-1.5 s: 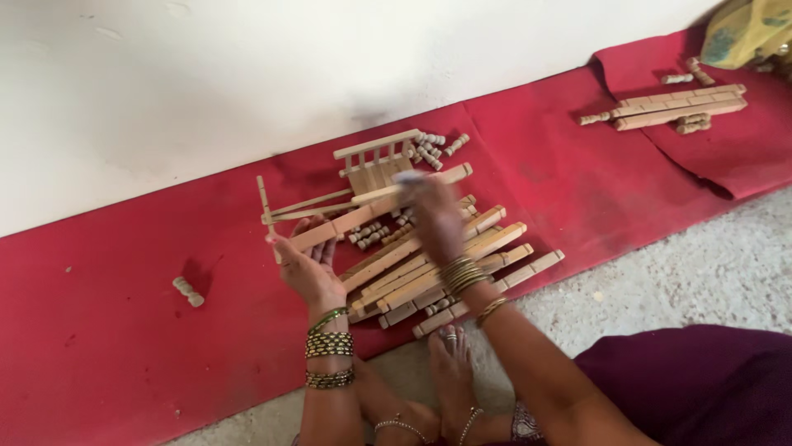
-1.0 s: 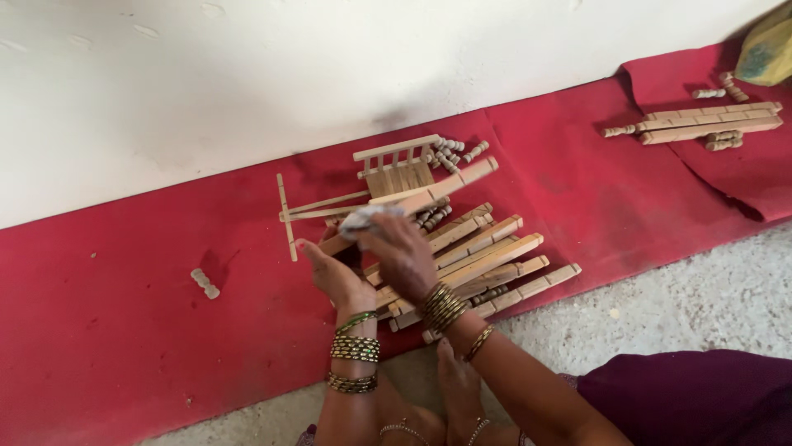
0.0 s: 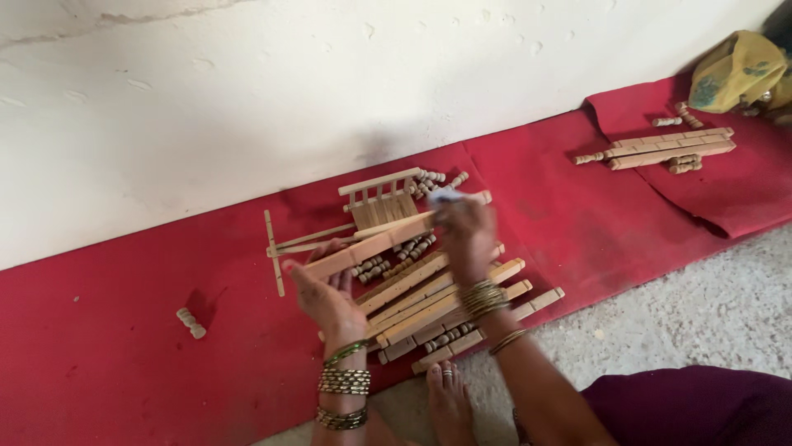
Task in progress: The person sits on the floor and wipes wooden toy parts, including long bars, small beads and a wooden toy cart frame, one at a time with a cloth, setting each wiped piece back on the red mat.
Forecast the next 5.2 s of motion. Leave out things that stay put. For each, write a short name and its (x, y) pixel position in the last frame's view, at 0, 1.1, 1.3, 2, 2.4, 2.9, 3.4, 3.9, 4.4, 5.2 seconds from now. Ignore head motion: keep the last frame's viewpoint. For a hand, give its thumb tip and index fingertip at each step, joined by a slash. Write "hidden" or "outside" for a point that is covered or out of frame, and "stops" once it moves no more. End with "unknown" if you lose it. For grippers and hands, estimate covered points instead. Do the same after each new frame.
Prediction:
small grey-white cloth: (445, 198) (456, 186) (477, 196) (346, 242) (465, 187) (423, 195) (366, 230) (413, 219) (414, 214) (407, 235)
long grooved wooden bar: (389, 237) (373, 238) (387, 242) (392, 232) (376, 232) (371, 232) (391, 223) (400, 233) (388, 233) (401, 224)
left hand: (287, 264)/(324, 249) (271, 264)/(303, 250) (286, 262)/(309, 250) (309, 256)/(330, 249) (281, 258)/(323, 232) (271, 259)/(313, 236) (292, 258)/(326, 235) (330, 248)/(357, 226) (286, 256)/(324, 236) (319, 255)/(361, 239)
right hand: (442, 205)/(436, 201) (450, 195)/(450, 191) (475, 196)/(479, 193) (345, 271)/(343, 258) (453, 191)/(445, 179) (426, 203)/(411, 201) (380, 247)/(363, 231) (408, 203)/(410, 202) (407, 203)/(406, 209) (427, 218)/(415, 215)

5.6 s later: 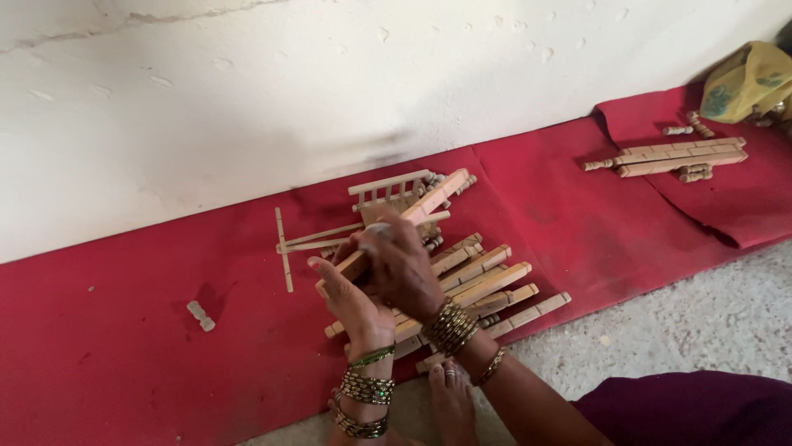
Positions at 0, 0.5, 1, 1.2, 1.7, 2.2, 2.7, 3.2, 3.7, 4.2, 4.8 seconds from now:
small grey-white cloth: (376, 230) (372, 244) (420, 228) (345, 262) (396, 235) (436, 183) (419, 186) (443, 242) (420, 254) (352, 285) (392, 205)
long grooved wooden bar: (398, 227) (407, 234) (380, 253) (384, 273) (333, 280) (414, 203) (384, 219) stops
long grooved wooden bar: (431, 282) (431, 282) (431, 282) (431, 282) (431, 282) (431, 282) (402, 276) (422, 269) (411, 272) (415, 267) (375, 250)
left hand: (311, 263)/(352, 245) (312, 257)/(342, 247) (260, 278)/(300, 270) (259, 283)/(299, 283) (197, 309)/(247, 300) (366, 300)/(358, 295) (370, 334)/(360, 317) (372, 294)/(369, 289) (344, 296)/(354, 302) (333, 263)/(352, 277) (320, 262)/(344, 276)
right hand: (366, 248)/(361, 238) (375, 249)/(381, 234) (425, 220)/(420, 212) (359, 276)/(345, 266) (392, 275)/(378, 253) (442, 203)/(431, 198) (418, 199)/(409, 194) (438, 246)/(443, 233) (417, 260)/(416, 249) (360, 296)/(351, 278) (391, 207)/(390, 199)

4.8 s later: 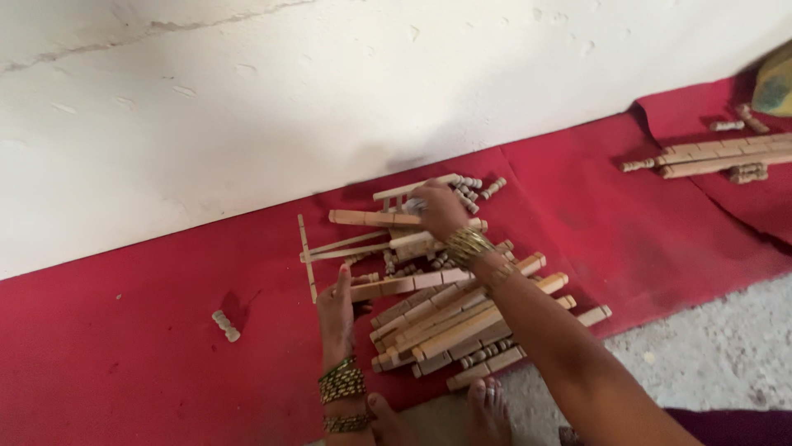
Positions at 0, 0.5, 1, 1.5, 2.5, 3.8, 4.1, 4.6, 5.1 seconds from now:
small grey-white cloth: (415, 206) (395, 214) (441, 209) (374, 268) (476, 258) (469, 259) (382, 265) (470, 251) (433, 257)
long grooved wooden bar: (421, 281) (416, 286) (413, 265) (450, 232) (429, 277) (422, 276) (431, 271) (424, 268) (422, 266)
left hand: (342, 265)/(366, 279) (344, 274)/(365, 288) (326, 267)/(359, 275) (343, 249)/(371, 261) (348, 261)/(382, 277) (346, 263)/(368, 275) (344, 265)/(365, 269) (345, 262)/(366, 257) (347, 264)/(363, 258)
right hand: (413, 208)/(412, 199) (403, 218)/(410, 219) (434, 215)/(431, 197) (380, 265)/(364, 257) (469, 261)/(479, 247) (470, 258)/(471, 254) (386, 289)/(378, 284) (469, 258)/(475, 254) (445, 256)/(440, 249)

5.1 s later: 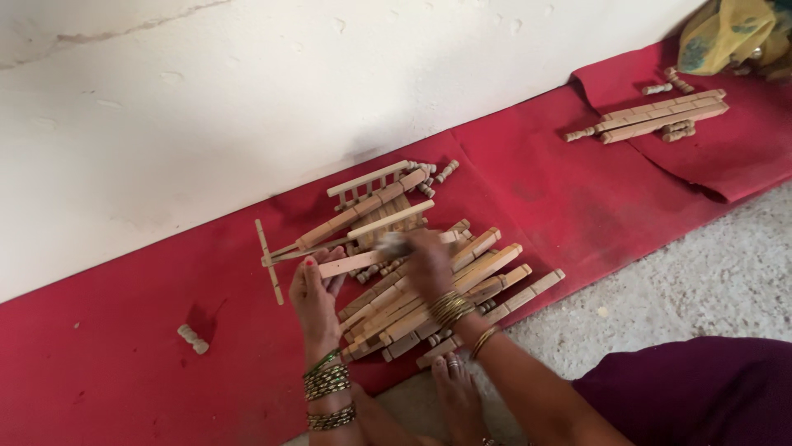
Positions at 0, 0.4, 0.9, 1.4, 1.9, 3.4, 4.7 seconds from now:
small grey-white cloth: (394, 244) (405, 249) (338, 271) (360, 258) (432, 230) (427, 244) (411, 234)
long grooved wooden bar: (382, 254) (381, 257) (393, 255) (394, 256) (372, 257) (372, 274) (370, 257)
left hand: (308, 262)/(325, 254) (314, 262)/(325, 250) (313, 261)/(330, 254) (314, 262)/(329, 254) (306, 271)/(297, 262) (297, 276)/(293, 268) (275, 271)/(272, 263)
right hand: (405, 241)/(399, 236) (413, 246)/(407, 238) (346, 278)/(340, 260) (370, 261)/(368, 253) (445, 230)/(442, 221) (434, 246)/(426, 240) (418, 239)/(410, 238)

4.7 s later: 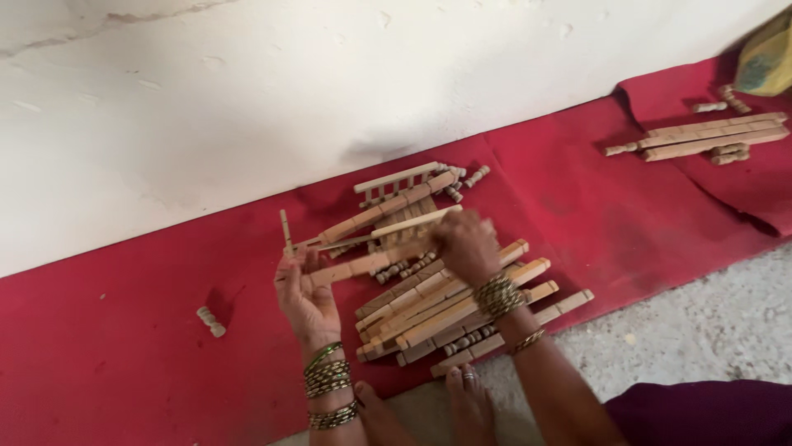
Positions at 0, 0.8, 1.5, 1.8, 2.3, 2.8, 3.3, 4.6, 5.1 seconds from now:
small grey-white cloth: (433, 237) hidden hidden (426, 221) (451, 257) (464, 245) (482, 217) (374, 261) (421, 261)
long grooved wooden bar: (390, 256) (382, 218) (390, 210) (396, 208) stops
wooden bar with zigzag carving: (408, 284) (408, 284) (408, 284) (408, 284) (408, 284) (441, 274) (456, 281) (449, 295) (432, 287)
left hand: (294, 261)/(292, 253) (286, 277)/(294, 265) (290, 276)/(298, 264) (324, 256)/(331, 245) (370, 306)/(363, 300) (380, 285)/(369, 273) (386, 257)/(390, 251) (333, 243)/(358, 253) (340, 238)/(357, 256)
right hand: (439, 242)/(432, 241) (418, 197)/(421, 189) (423, 192)/(426, 187) (428, 210)/(425, 216) (455, 265)/(452, 265) (477, 247)/(466, 244) (487, 222)/(479, 201) (385, 276)/(380, 261) (425, 258)/(421, 242)

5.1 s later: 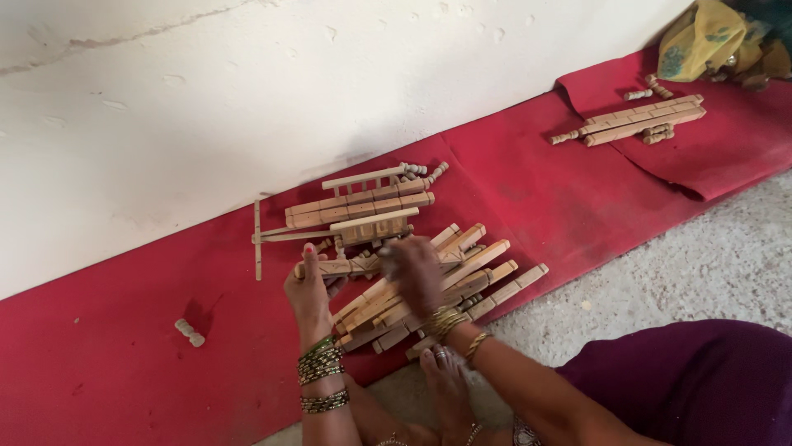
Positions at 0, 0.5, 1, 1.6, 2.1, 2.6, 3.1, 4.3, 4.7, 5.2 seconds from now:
small grey-white cloth: (389, 260) (436, 263) (333, 256) (351, 258) (438, 253) (367, 254) (334, 257) (390, 255) (383, 263) (301, 291)
wooden bar with zigzag carving: (377, 264) (377, 265) (377, 262) (377, 258) (374, 260) (370, 258) (375, 261) (374, 270) (364, 277) (362, 274)
left hand: (309, 245)/(328, 261) (309, 249)/(325, 266) (309, 252)/(322, 284) (316, 254)/(330, 267) (314, 251)/(337, 254) (304, 257)/(323, 246) (302, 255)/(318, 246) (289, 267)/(311, 276) (282, 277)/(291, 283) (276, 272)/(287, 241)
right hand: (393, 256)/(387, 242) (435, 257)/(442, 255) (349, 275)/(328, 265) (360, 265)/(346, 256) (442, 256)/(437, 246) (376, 249)/(369, 244) (342, 274)/(337, 265) (398, 259)/(390, 257) (390, 265)/(384, 263) (321, 305)/(299, 285)

